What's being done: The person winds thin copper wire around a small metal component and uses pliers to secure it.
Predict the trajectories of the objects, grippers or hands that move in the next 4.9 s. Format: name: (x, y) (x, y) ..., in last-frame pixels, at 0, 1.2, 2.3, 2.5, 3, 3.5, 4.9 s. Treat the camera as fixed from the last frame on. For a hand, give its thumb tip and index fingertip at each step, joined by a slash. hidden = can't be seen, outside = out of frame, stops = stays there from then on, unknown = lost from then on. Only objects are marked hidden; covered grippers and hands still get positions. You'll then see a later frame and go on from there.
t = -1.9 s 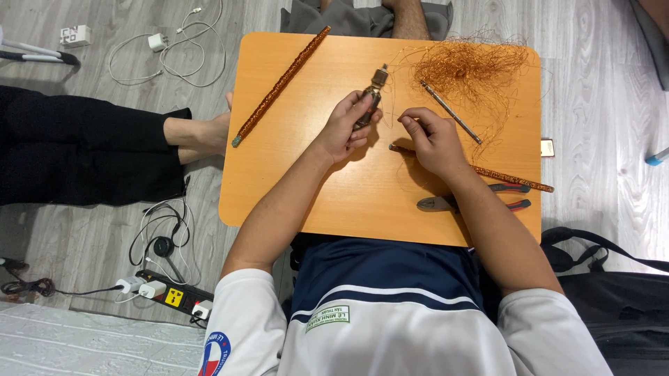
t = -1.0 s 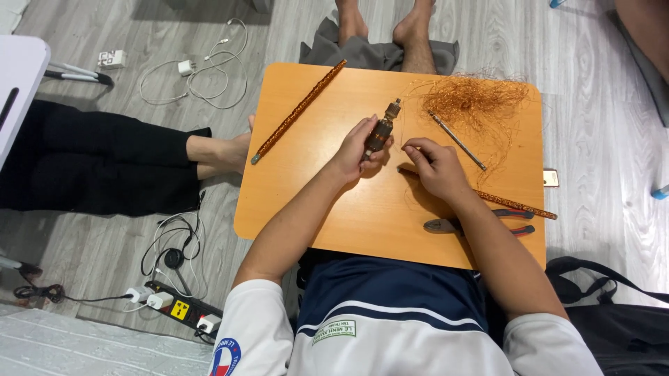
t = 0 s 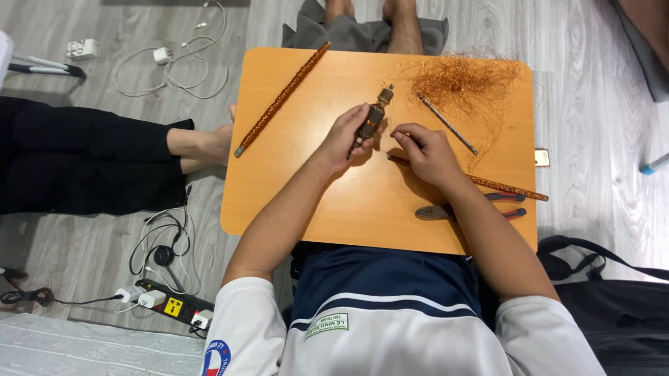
left hand: (365, 104)/(377, 106) (368, 111)/(378, 106) (362, 104)/(379, 104) (363, 101)/(378, 105) (358, 98)/(365, 112) (372, 107)/(382, 106) (358, 101)/(370, 97)

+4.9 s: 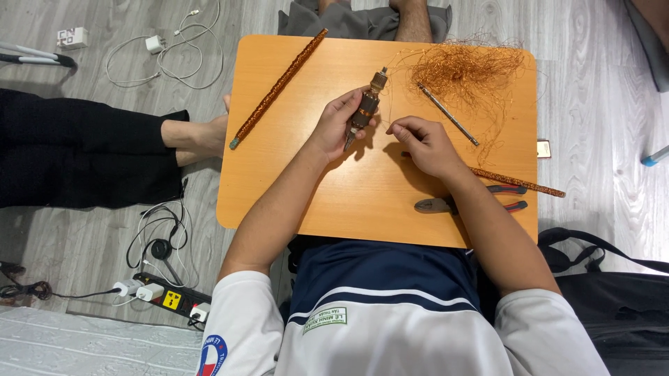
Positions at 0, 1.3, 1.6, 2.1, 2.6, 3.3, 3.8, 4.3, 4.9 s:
small metal motor armature: (367, 107) (370, 105) (371, 105) (370, 106) (376, 108) (380, 111) (380, 113) (383, 118) (374, 112)
left hand: (357, 91)/(369, 88) (371, 112)/(368, 102) (370, 114)/(368, 102) (378, 114)/(369, 99) (379, 109)/(381, 100) (384, 116)/(376, 109) (383, 112)/(380, 107) (378, 109)/(389, 112) (383, 116)/(387, 110)
right hand: (395, 126)/(388, 133) (395, 127)/(389, 133) (395, 127)/(389, 133) (394, 128)/(389, 134) (395, 126)/(390, 132) (393, 131)/(388, 137) (394, 133)/(387, 139) (390, 137)/(385, 136) (390, 143)/(385, 137)

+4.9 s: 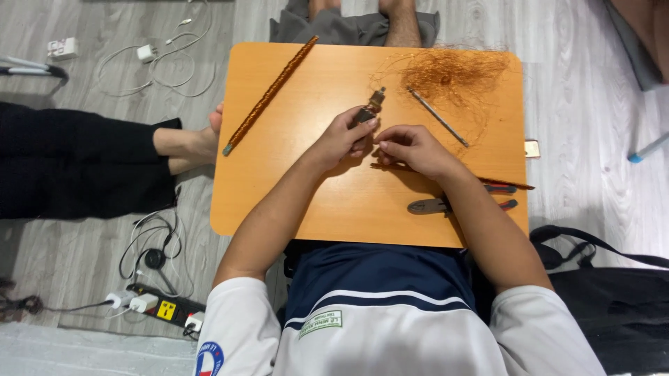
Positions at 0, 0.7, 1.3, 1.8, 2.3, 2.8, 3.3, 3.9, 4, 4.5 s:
small metal motor armature: (366, 117) (360, 119) (361, 126) (363, 125) (357, 127) (355, 125) (358, 121) (365, 128) (365, 127) (364, 121)
left hand: (375, 121)/(379, 115) (368, 130)/(362, 112) (362, 114)/(372, 119) (375, 132)/(378, 123) (369, 140)/(372, 125) (362, 135)/(370, 120) (367, 131)/(373, 116) (359, 114)/(372, 112) (358, 114)/(370, 111) (367, 128)/(372, 111)
right hand: (383, 147)/(378, 142) (375, 152)/(369, 144) (376, 148)/(372, 145) (381, 149)/(377, 148) (375, 154)/(372, 152) (374, 154)/(370, 153) (376, 155)/(374, 149) (378, 144)/(376, 141) stops

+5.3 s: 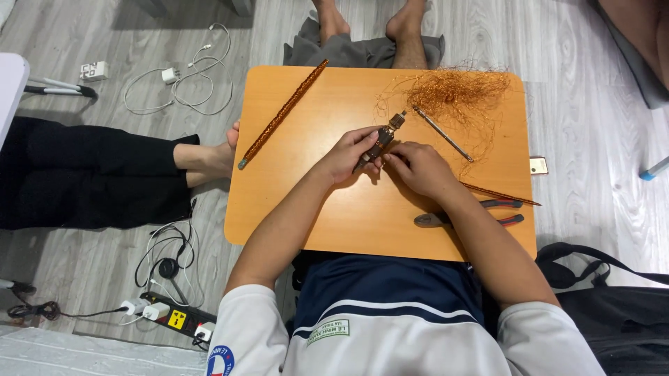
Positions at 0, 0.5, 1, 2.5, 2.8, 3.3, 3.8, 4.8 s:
flat stick wound with copper wire: (463, 185) (463, 185) (463, 181) (468, 213) (480, 222) (471, 204) (495, 206) (501, 208)
right hand: (389, 158)/(390, 157) (389, 158)/(389, 156) (392, 158)/(390, 156) (419, 170)/(425, 173) (418, 177)/(421, 178) (428, 171)/(421, 163) (426, 186)/(425, 184) (443, 187)/(445, 197)

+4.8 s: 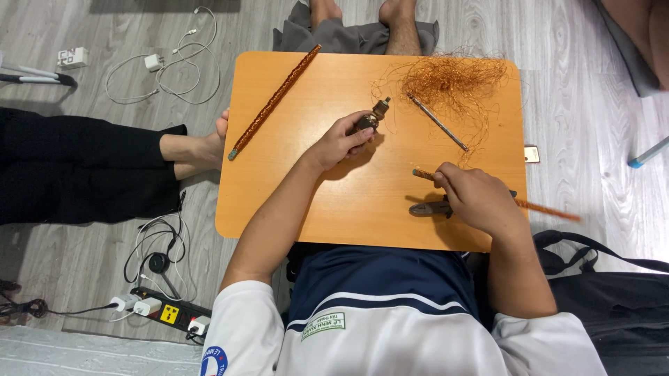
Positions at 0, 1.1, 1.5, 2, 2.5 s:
small metal motor armature: (368, 122) (335, 109) (328, 104) stops
flat stick wound with copper wire: (497, 196) (578, 188) (589, 198) (589, 207) (618, 188)
left hand: (369, 129)/(376, 116) (336, 107)/(349, 96) (328, 100)/(340, 89) (330, 102)/(341, 90) (333, 103)/(342, 92)
right hand: (439, 175)/(441, 186) (515, 167)/(508, 172) (503, 177)/(507, 165) (520, 183)/(518, 178) (553, 145)/(553, 139)

